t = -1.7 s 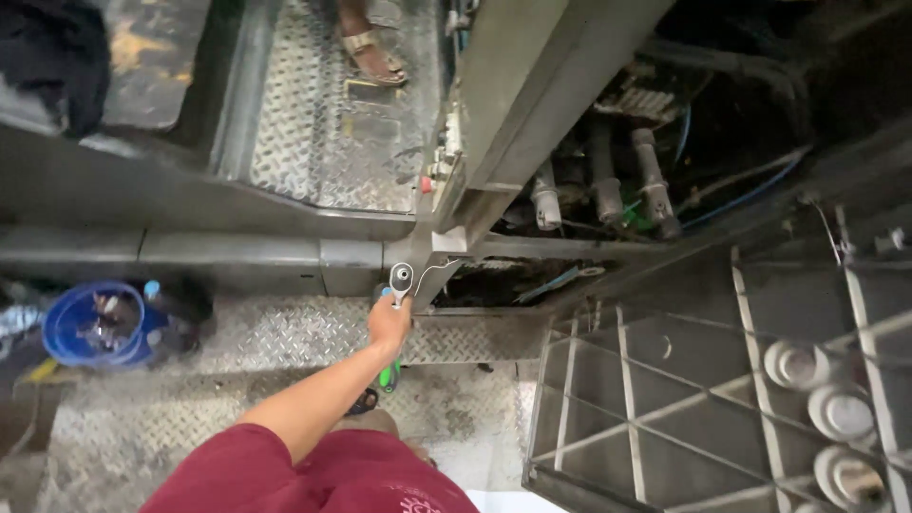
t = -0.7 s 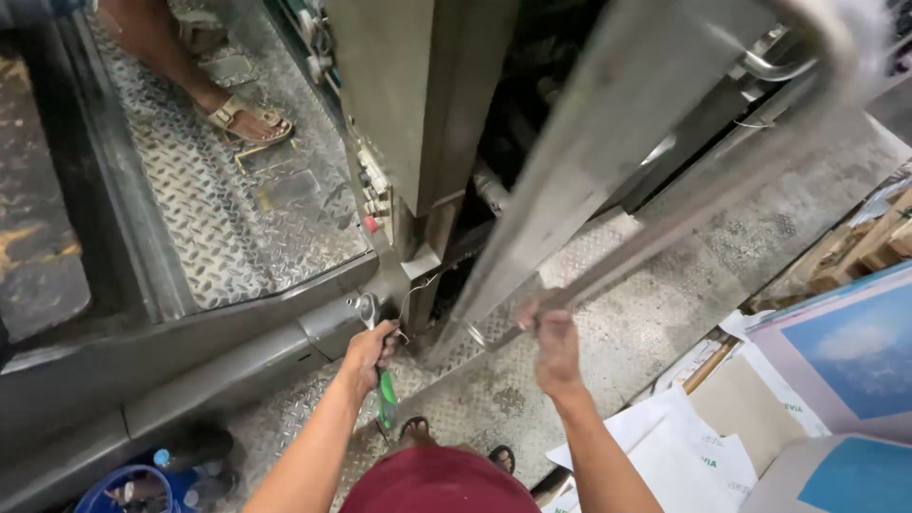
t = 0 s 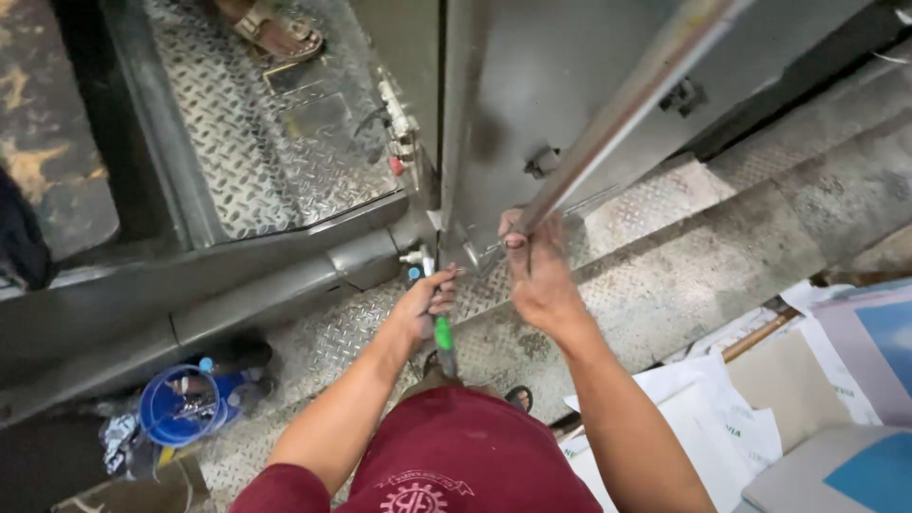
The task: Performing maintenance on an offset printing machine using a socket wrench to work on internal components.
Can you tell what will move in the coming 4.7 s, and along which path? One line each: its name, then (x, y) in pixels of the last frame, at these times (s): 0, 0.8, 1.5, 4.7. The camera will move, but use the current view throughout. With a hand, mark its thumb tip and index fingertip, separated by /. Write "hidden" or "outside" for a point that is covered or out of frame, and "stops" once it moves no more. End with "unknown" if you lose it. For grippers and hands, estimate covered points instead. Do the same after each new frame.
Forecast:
green-handled ratchet socket wrench: (437, 311) (453, 318) (460, 337) hidden
grey metal machine door with ribbed inside: (598, 107) (655, 51) outside hidden
left hand: (452, 265)/(455, 272) (469, 270)/(465, 288) (460, 300)/(478, 309) (700, 165)/(701, 172)
right hand: (513, 236)/(510, 231) (507, 243)/(506, 229) (494, 349)/(502, 340) unknown

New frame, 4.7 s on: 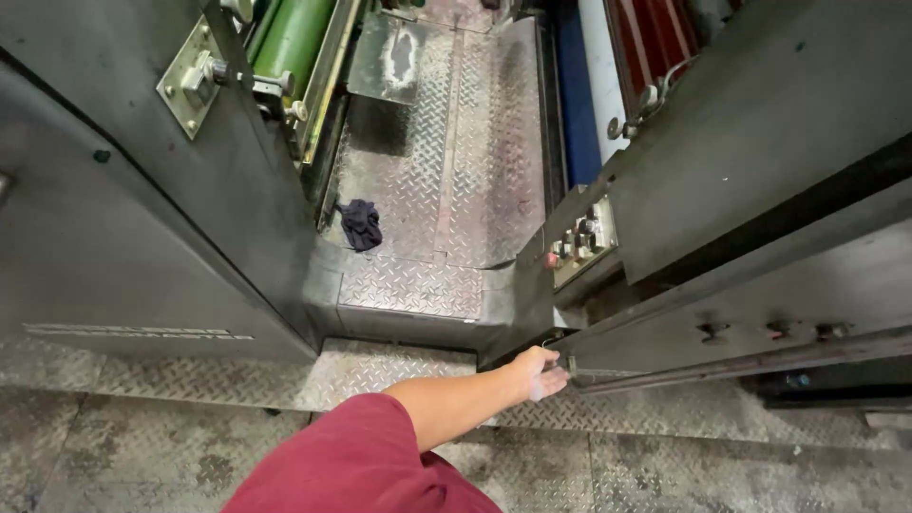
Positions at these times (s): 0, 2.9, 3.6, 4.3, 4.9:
grey metal machine door with ribbed inside: (755, 313) (777, 484) (804, 502) outside outside
left hand: (558, 352)/(560, 360) (458, 386)/(468, 390) (434, 373)/(445, 380) (382, 379)/(389, 388) (399, 437)/(389, 446)

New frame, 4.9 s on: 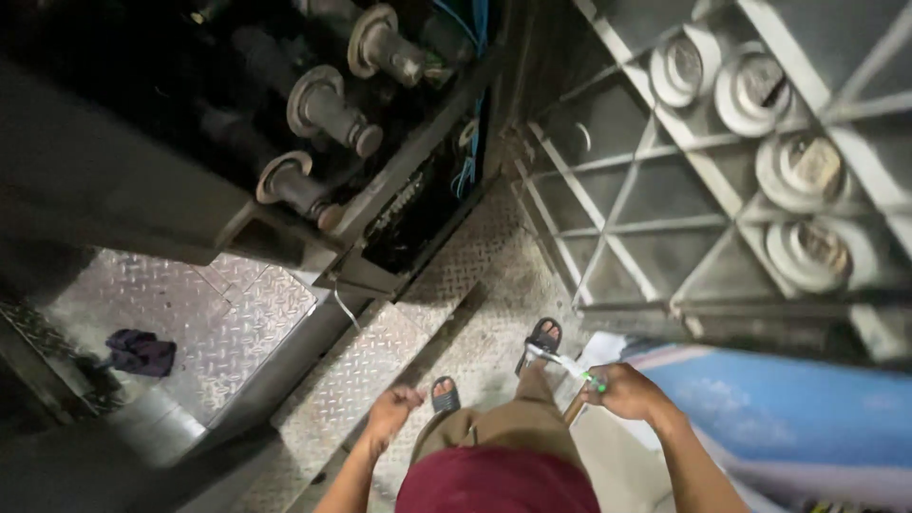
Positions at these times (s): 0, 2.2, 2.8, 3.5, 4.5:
green-handled ratchet socket wrench: (577, 372) (548, 313) (488, 289) (453, 261) (425, 231)
left hand: (418, 390)/(420, 400) (412, 405)/(396, 382) (402, 362)/(394, 349) (423, 288)/(423, 280) (407, 229)/(413, 208)
right hand: (582, 398)/(589, 390) (539, 315)/(535, 315) (501, 303)/(494, 306) (453, 267)/(453, 262) (428, 237)/(423, 236)

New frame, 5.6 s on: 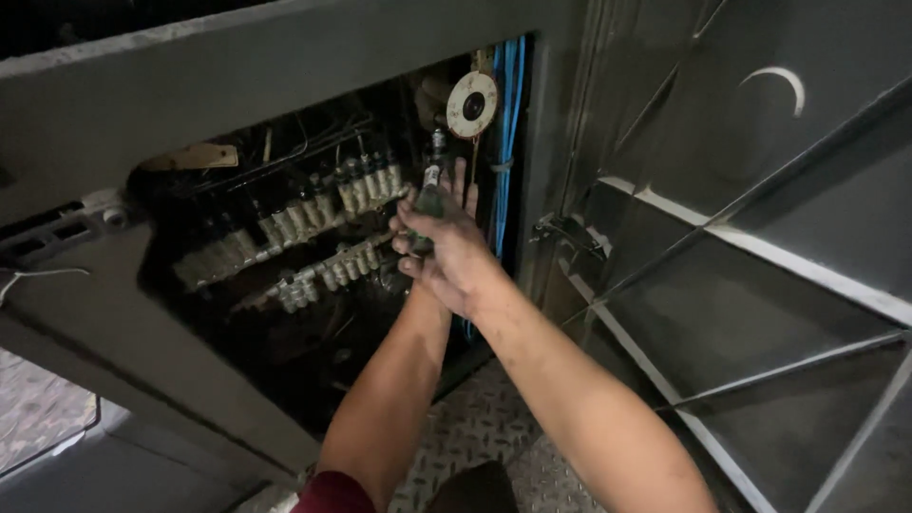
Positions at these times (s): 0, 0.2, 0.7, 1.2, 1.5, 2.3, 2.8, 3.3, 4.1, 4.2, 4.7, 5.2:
green-handled ratchet socket wrench: (428, 195) (456, 196) (409, 197) (472, 188) (522, 163) (464, 185) (503, 167) (420, 185) (502, 167) (483, 180) (471, 178) (498, 158)
left hand: (401, 215)/(431, 174) (415, 195)/(438, 169) (382, 226)/(421, 166) (424, 188)/(445, 173) (428, 176)/(453, 161) (412, 182)/(439, 179) (407, 173)/(438, 149) (397, 181)/(425, 152) (411, 170)/(444, 146) (412, 173)/(446, 147) (403, 170)/(439, 141) (408, 168)/(435, 138)
right hand: (408, 212)/(406, 200) (452, 211)/(439, 194) (405, 216)/(399, 201) (489, 219)/(470, 208) (558, 166)/(548, 169) (458, 218)/(460, 195) (548, 170)/(548, 170) (420, 245)/(430, 216) (531, 184)/(550, 167) (487, 211)/(510, 177) (482, 211)/(489, 180) (533, 166)/(552, 158)

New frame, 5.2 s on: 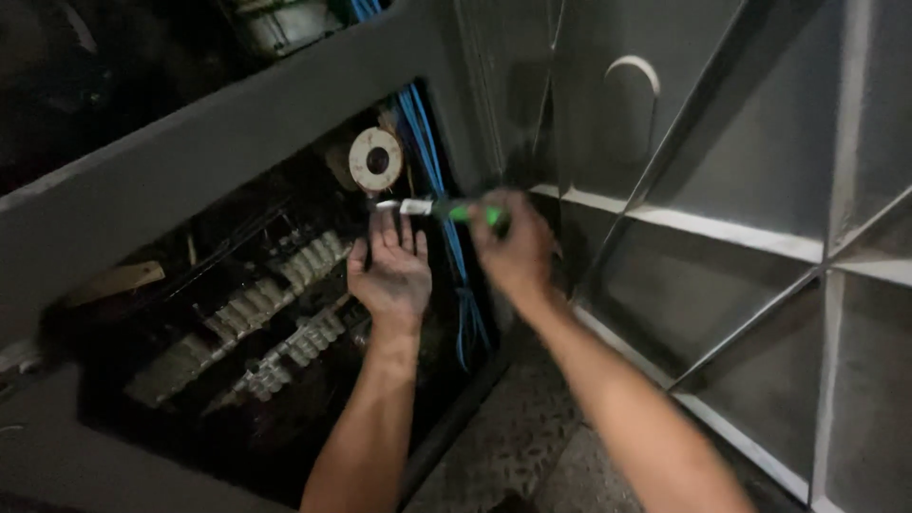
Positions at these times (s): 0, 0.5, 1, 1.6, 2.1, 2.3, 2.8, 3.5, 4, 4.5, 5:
green-handled ratchet socket wrench: (440, 209) (375, 246) (445, 199) (359, 251) (424, 228) (449, 200) (366, 255) (439, 200) (377, 253) (405, 233) (436, 214)
left hand: (359, 242)/(380, 205) (355, 246)/(381, 209) (360, 234)/(383, 205) (349, 249)/(372, 214) (366, 242)/(380, 214) (372, 232)/(389, 203) (354, 249)/(374, 228) (370, 232)/(379, 204) (365, 246)/(377, 212) (369, 247)/(379, 217) (371, 243)/(379, 208)
right hand: (472, 210)/(488, 198) (361, 292)/(365, 270) (474, 208)/(473, 187) (341, 306)/(340, 281) (460, 264)/(443, 253) (488, 206)/(481, 195) (341, 308)/(347, 276) (466, 222)/(461, 197) (373, 308)/(375, 275) (422, 269)/(411, 245) (466, 230)/(472, 205)

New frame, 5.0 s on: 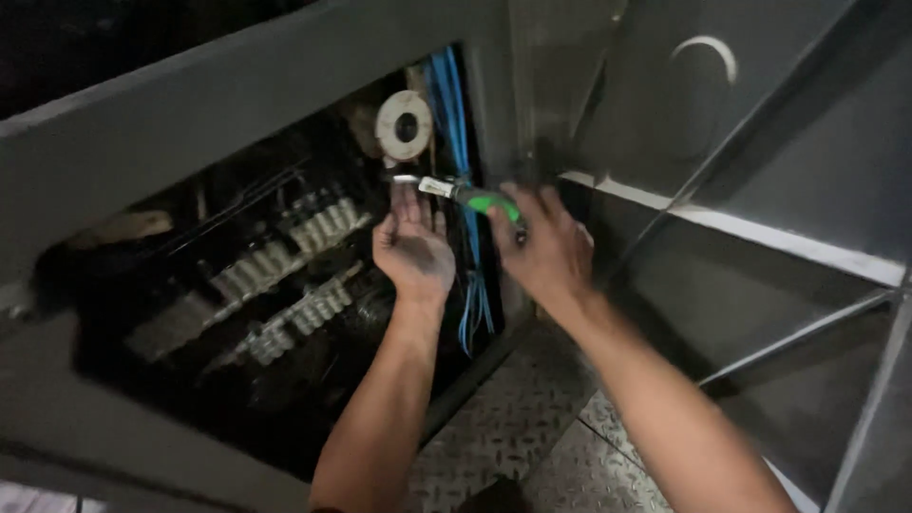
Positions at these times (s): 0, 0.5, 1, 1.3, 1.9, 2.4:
green-handled ratchet socket wrench: (460, 192) (384, 231) (460, 195) (458, 189) (401, 217) (467, 182)
right hand: (493, 213)/(502, 187) (361, 289)/(366, 261) (503, 229)/(492, 208) (501, 199)/(510, 176) (404, 264)/(398, 241) (509, 192)/(504, 169)

